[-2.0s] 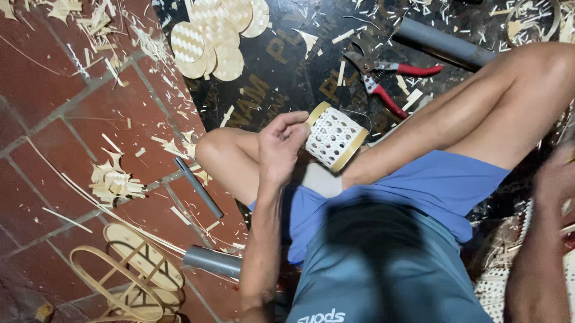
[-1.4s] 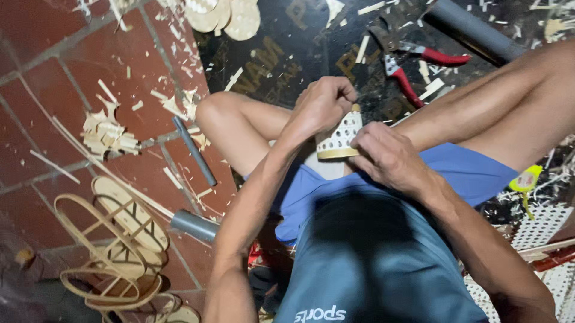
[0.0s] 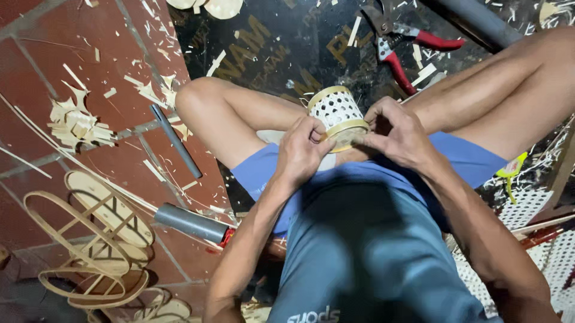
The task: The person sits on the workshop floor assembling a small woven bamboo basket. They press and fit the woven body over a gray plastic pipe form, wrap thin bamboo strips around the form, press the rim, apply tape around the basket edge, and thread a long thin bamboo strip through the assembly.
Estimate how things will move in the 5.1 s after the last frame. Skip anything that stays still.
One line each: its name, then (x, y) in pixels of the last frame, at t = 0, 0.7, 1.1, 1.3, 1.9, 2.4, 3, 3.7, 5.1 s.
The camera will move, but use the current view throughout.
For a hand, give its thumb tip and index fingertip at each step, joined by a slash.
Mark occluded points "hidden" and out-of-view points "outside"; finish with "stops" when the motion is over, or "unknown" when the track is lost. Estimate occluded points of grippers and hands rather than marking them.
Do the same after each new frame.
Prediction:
small woven bamboo basket: (338, 117) (351, 114) (356, 116) (354, 111) (346, 102) (335, 94) (334, 64) (340, 64) (338, 76)
left hand: (331, 142)/(319, 134) (348, 136)/(341, 123) (345, 131)/(338, 117) (337, 127)/(330, 119) (331, 116)/(325, 109) (319, 96)/(311, 66) (316, 75)/(303, 57) (320, 71)/(313, 59) (323, 61)/(325, 58)
right hand: (357, 137)/(366, 123) (366, 133)/(376, 120) (368, 123)/(379, 114) (376, 106)/(379, 97) (361, 116)/(367, 87) (386, 114)/(386, 91) (511, 104)/(519, 94) (360, 57)/(364, 39) (351, 74)/(346, 48)

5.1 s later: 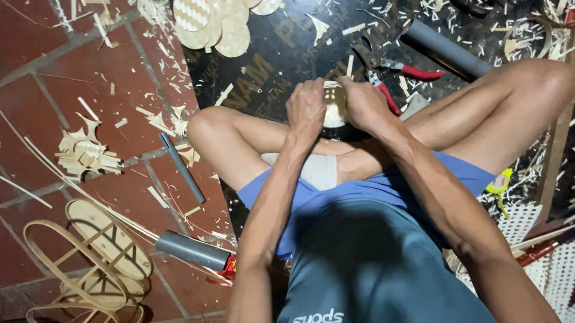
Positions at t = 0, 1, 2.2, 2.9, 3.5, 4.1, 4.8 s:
small woven bamboo basket: (333, 105) (340, 110) (338, 112) (329, 124) (333, 113) (352, 95) (352, 95)
medium-width gray plastic pipe: (447, 50) (447, 50) (447, 50) (447, 50) (445, 44) (363, 34) (335, 121)
left hand: (319, 92)/(321, 90) (327, 93)/(326, 95) (324, 97)/(323, 91) (311, 136)/(300, 116) (316, 129)/(311, 120) (352, 53)/(351, 34) (325, 113)/(340, 112)
right hand: (345, 103)/(339, 81) (332, 89)/(331, 84) (340, 99)/(340, 90) (343, 126)/(343, 114) (422, 57)/(442, 38) (374, 20)/outside (472, 11)/(462, 18)

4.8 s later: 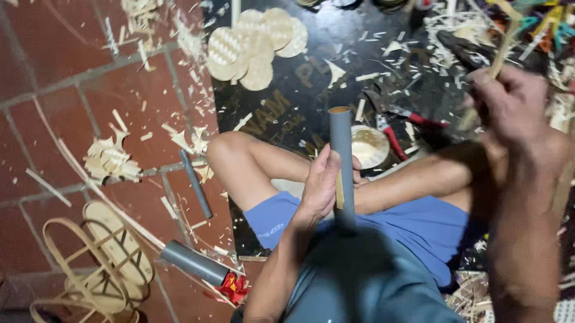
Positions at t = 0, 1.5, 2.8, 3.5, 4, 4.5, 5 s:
medium-width gray plastic pipe: (342, 169) (361, 243) (402, 214) (380, 251) (276, 187) (249, 220) (221, 207)
long thin bamboo strip: (494, 67) (362, 224) (377, 193) (365, 220) (318, 135) (257, 152) (266, 142)
left hand: (336, 153)/(349, 152) (322, 211)/(377, 224) (365, 208)/(373, 179) (347, 209)/(387, 199) (296, 168)/(299, 150) (255, 199)/(261, 191) (219, 182)/(211, 185)
right hand: (477, 77)/(468, 81) (398, 143)/(394, 150) (411, 135)/(399, 129) (377, 223)/(384, 174) (316, 180)/(310, 161) (273, 209)/(265, 182) (289, 195)/(279, 187)

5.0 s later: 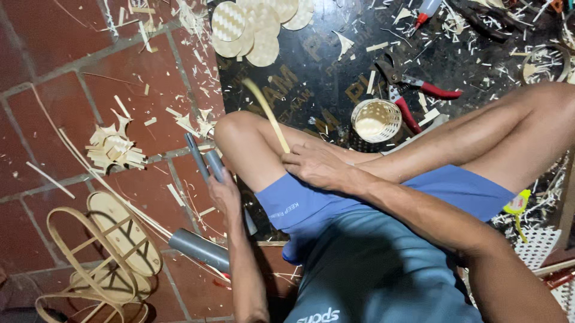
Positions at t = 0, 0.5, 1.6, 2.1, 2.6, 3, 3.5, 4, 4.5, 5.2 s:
medium-width gray plastic pipe: (230, 188) (217, 186) stops
thin gray plastic pipe: (198, 159) (188, 158) (326, 144) (326, 159) (351, 205) (305, 160) (304, 146) (337, 157) (335, 159) (332, 160)
long thin bamboo strip: (273, 121) (285, 104) (435, 101) (446, 144) (370, 120) (389, 124) (381, 152) (460, 129) (456, 156) (447, 192)
left hand: (225, 169)/(217, 172) (201, 144)/(186, 149) (325, 127)/(319, 104) (308, 140)/(319, 130) (303, 164)/(338, 151) (290, 139)/(290, 127) (295, 122)/(291, 103) (324, 138)/(331, 118) (322, 138)/(339, 121) (330, 157)/(335, 128)
right hand: (299, 175)/(288, 168) (299, 145)/(303, 129) (341, 120)/(344, 113) (365, 152)/(363, 145) (347, 145)/(350, 148) (382, 169)/(388, 159) (432, 209)/(423, 198) (391, 141)/(390, 138) (390, 146)/(389, 141) (381, 171)/(381, 164)

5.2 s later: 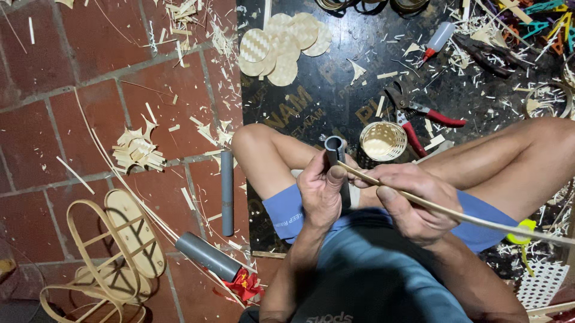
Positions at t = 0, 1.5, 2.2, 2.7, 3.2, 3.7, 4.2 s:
small woven bamboo basket: (383, 142) (383, 142) (383, 142) (383, 142) (383, 142) (384, 148) (367, 145)
thin gray plastic pipe: (340, 172) (354, 216) (249, 161) (196, 183) (218, 197) stops
long thin bamboo strip: (445, 211) (390, 166) (391, 161) (423, 168) (389, 182) (468, 155) (457, 172)
left hand: (338, 171)/(344, 147) (327, 215)/(367, 236) (252, 158)/(255, 153) (199, 167)/(186, 164) (316, 170)/(324, 168) (362, 152)/(351, 136) (354, 132)/(361, 120)
right hand: (384, 187)/(384, 180) (373, 199)/(368, 192) (402, 158)/(394, 163) (405, 168)/(402, 165) (456, 178)/(450, 168) outside/(557, 190) (540, 181)/(524, 182)

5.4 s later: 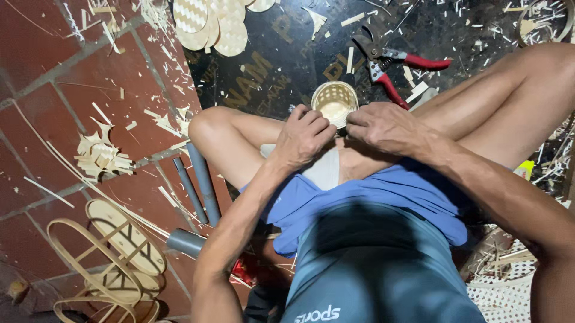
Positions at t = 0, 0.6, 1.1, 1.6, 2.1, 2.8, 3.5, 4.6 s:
small woven bamboo basket: (335, 104) (335, 103) (334, 102) (333, 104) (332, 107) (320, 163) (314, 174) (316, 174)
long thin bamboo strip: (337, 126) (338, 123) hidden hidden hidden (324, 133) (317, 142) (317, 160)
left hand: (330, 138)/(331, 130) (334, 128)/(332, 125) (331, 128)/(326, 124) (327, 130)/(325, 112) (328, 138)/(324, 132) (309, 208)/(320, 194) (301, 224)/(316, 198) (312, 209)/(322, 197)
right hand: (359, 140)/(357, 131) (356, 137)/(348, 127) (338, 130)/(336, 120) (338, 134)/(336, 126) (351, 140)/(344, 128) (362, 200)/(345, 182) (367, 203)/(340, 185) (331, 166)/(330, 156)

